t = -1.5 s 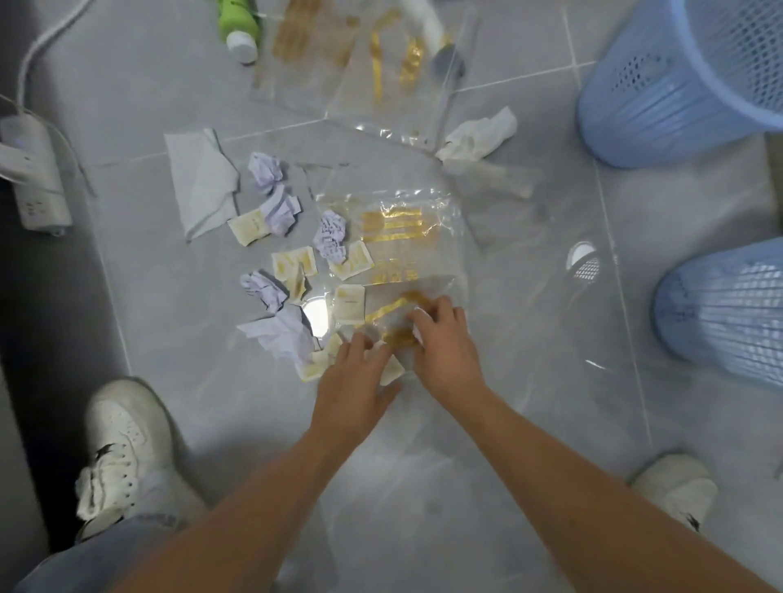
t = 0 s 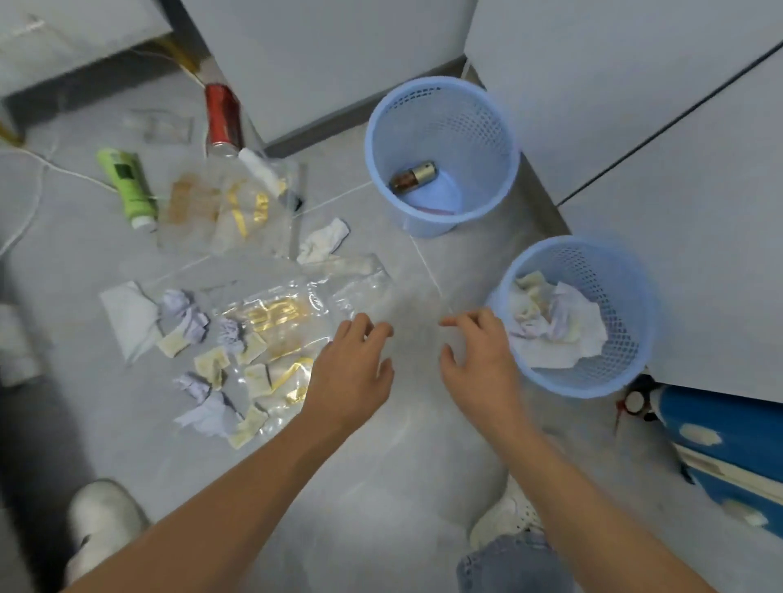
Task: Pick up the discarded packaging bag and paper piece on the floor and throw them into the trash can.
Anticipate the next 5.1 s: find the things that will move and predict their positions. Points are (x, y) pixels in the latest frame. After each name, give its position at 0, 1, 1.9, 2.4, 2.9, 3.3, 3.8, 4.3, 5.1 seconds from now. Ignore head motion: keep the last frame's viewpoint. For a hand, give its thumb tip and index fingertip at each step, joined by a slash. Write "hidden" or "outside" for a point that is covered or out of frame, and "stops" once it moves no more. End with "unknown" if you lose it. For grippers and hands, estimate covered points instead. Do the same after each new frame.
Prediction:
printed paper ball: (230, 334) (230, 334) (230, 334) (230, 334) (230, 334) (232, 342) (268, 332) (579, 292) hidden
small lavender paper wad: (192, 386) (192, 386) (192, 386) (192, 386) (192, 386) (199, 379) (223, 343) (522, 286) hidden
small yellow-print sachet: (257, 380) (253, 387) (602, 315) (573, 321) hidden hidden hidden hidden hidden
small yellow-print sachet: (254, 419) (261, 413) (568, 299) (547, 307) hidden hidden hidden hidden hidden
left hand: (387, 362)/(390, 335) (252, 433)/(250, 418) (550, 318)/(552, 304) (401, 366)/(404, 340) (190, 401)/(183, 384) (190, 387)/(187, 368) (217, 345)/(213, 332) (533, 291)/(535, 272) (282, 357)/(279, 326)
right hand: (449, 350)/(444, 325) (261, 397)/(250, 381) (585, 319)/(597, 302) (471, 349)/(472, 327) (228, 369)/(222, 350) (239, 354)/(223, 336) (272, 341)/(254, 317) (567, 294)/(576, 267) (347, 336)/(342, 301)

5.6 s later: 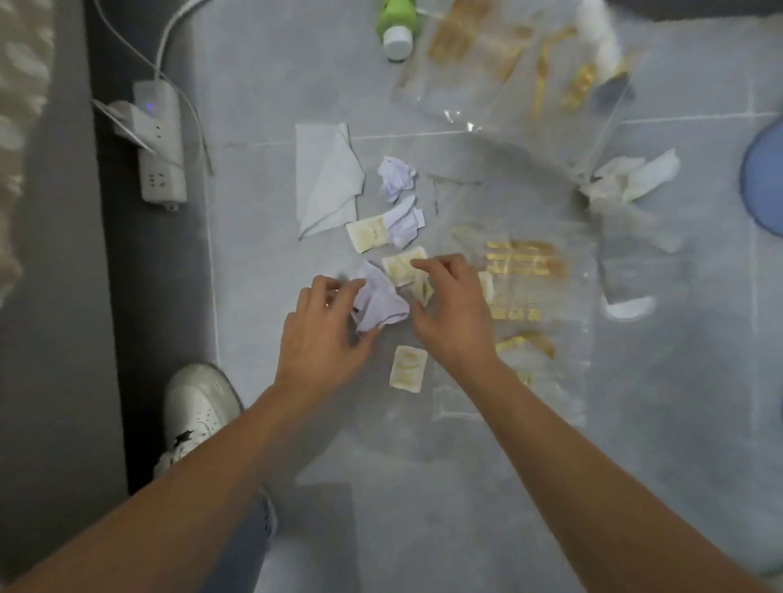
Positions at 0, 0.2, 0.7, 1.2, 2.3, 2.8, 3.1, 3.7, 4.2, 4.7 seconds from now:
large crumpled lavender paper: (378, 298) (383, 293) (436, 262) outside hidden hidden hidden outside outside hidden
small yellow-print sachet: (368, 232) (368, 232) (368, 232) (368, 232) (368, 232) (379, 237) (375, 244) outside hidden hidden
small yellow-print sachet: (404, 264) (404, 264) (404, 264) (404, 264) (404, 264) (395, 264) (402, 267) outside outside hidden
folded yellow-print sachet: (421, 287) (409, 283) (502, 303) outside hidden hidden hidden hidden hidden hidden
left hand: (375, 328)/(361, 287) (387, 323)/(376, 274) (431, 302)/(439, 270) outside (471, 287)/(462, 246) (376, 252)/(375, 223) (369, 256)/(364, 241) outside outside (473, 265)/(467, 231)
right hand: (415, 301)/(415, 267) (399, 289)/(396, 268) (507, 309)/(503, 296) outside (568, 289)/(574, 262) (405, 283)/(402, 258) (417, 279)/(417, 271) outside outside (591, 258)/(600, 225)

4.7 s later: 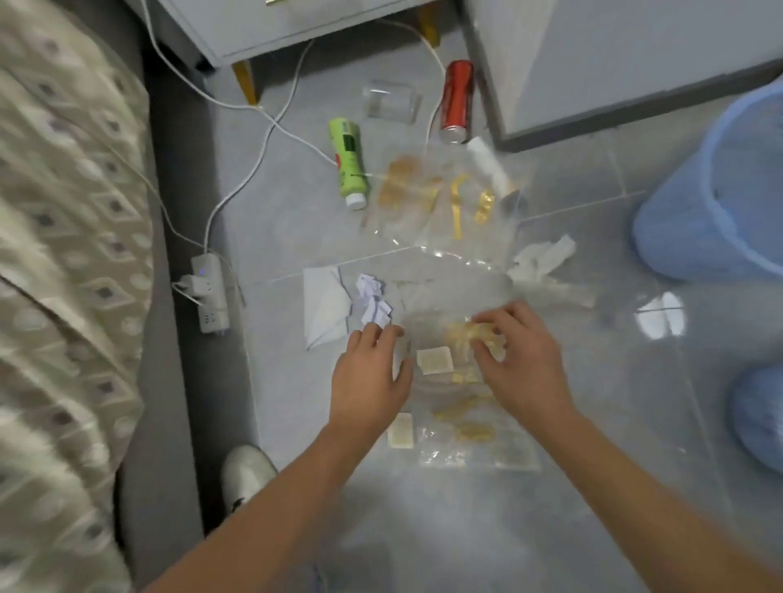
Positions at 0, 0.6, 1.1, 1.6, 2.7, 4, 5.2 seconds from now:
flat white tissue: (325, 304) (330, 299) (460, 332) outside hidden hidden hidden
crumpled white tissue: (542, 259) (542, 259) (542, 259) (542, 259) (532, 265) outside hidden
pair of lavender paper wads: (373, 301) (369, 294) (539, 352) outside hidden hidden hidden
small yellow-print sachet: (434, 359) (434, 359) (434, 359) (434, 359) (434, 359) (622, 276) (542, 268)
small yellow-print sachet: (400, 430) (400, 430) (400, 430) (400, 430) (400, 431) outside hidden
left hand: (406, 359)/(401, 336) (333, 326)/(330, 307) (447, 360)/(455, 346) outside (407, 444)/(397, 421) outside (471, 386)/(470, 371)
right hand: (477, 345)/(475, 325) (370, 320)/(357, 295) (529, 375)/(523, 352) outside (523, 282)/(533, 258) outside (568, 385)/(569, 367)

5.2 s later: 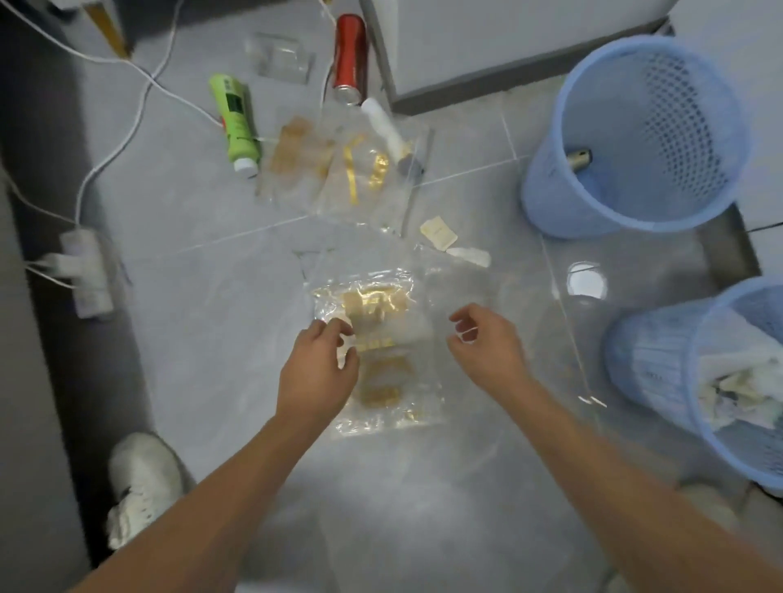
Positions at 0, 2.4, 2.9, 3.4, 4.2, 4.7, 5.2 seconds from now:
clear bag with gold print: (379, 348) (566, 390) (544, 324) (483, 183) (506, 218) (533, 103) (576, 198)
left hand: (351, 349)/(352, 333) outside (494, 306)/(499, 288) (235, 99)/(303, 31) unknown
right hand: (449, 341)/(450, 324) (700, 391)/(711, 384) (714, 351)/(716, 338) outside unknown

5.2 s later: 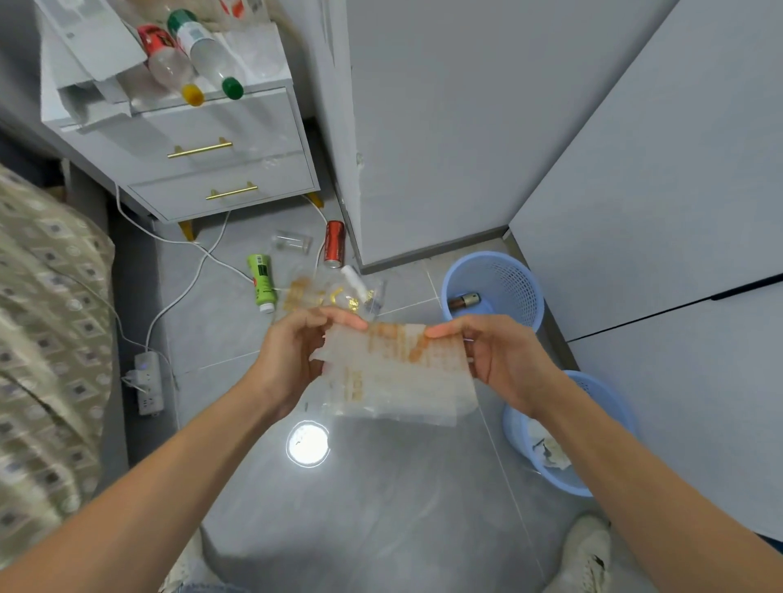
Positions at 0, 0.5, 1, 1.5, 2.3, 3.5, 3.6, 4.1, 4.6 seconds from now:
clear bag with gold print: (398, 370) (457, 392) (594, 437) (567, 432) (557, 427) (551, 419) stops
small clear plastic bag: (404, 377) (404, 377) (404, 377) (404, 377) (404, 377) (404, 377) (404, 377) (398, 396) (567, 422)
left hand: (333, 324)/(364, 329) (420, 365)/(398, 348) (572, 443)/(577, 416) (539, 439)/(554, 414) (545, 453)/(545, 416) (355, 395)/(354, 390) (367, 383)/(364, 379) (382, 388)/(382, 387) (503, 384)/(509, 386)
right hand: (458, 326)/(429, 335) (486, 387)/(508, 359) (606, 457)/(619, 436) (577, 455)/(580, 428) (565, 448)/(567, 427) (413, 385)/(420, 374) (419, 380)/(430, 367) (412, 393)/(412, 392) (590, 437)/(587, 429)

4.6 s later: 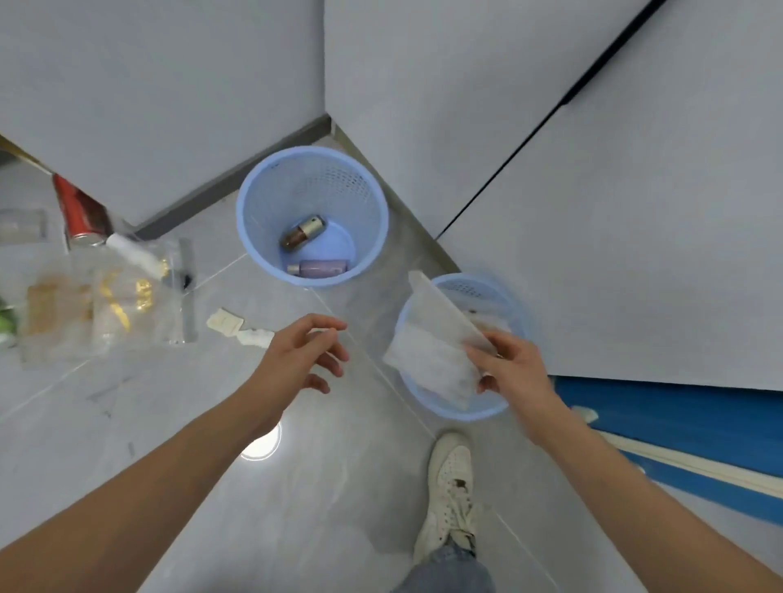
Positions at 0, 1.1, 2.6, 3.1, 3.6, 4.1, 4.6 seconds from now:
clear bag with gold print: (100, 306) (100, 306) (100, 306) (110, 308) (115, 305) (136, 320) (103, 334)
small clear plastic bag: (438, 345) hidden (359, 329) hidden hidden hidden hidden
white tube with dark cap: (144, 259) (144, 259) (144, 259) (144, 259) (112, 242) (117, 250) hidden
left hand: (333, 332)/(345, 331) (221, 343)/(237, 313) (3, 389)/(16, 374) (71, 348)/(71, 355) (78, 353)/(45, 358) (76, 369)/(52, 361) outside
right hand: (468, 354)/(463, 344) (251, 346)/(249, 327) (162, 361)/(158, 356) (151, 284)/(149, 263) (104, 281)/(94, 251) (131, 285)/(138, 268) (104, 296)/(102, 293)

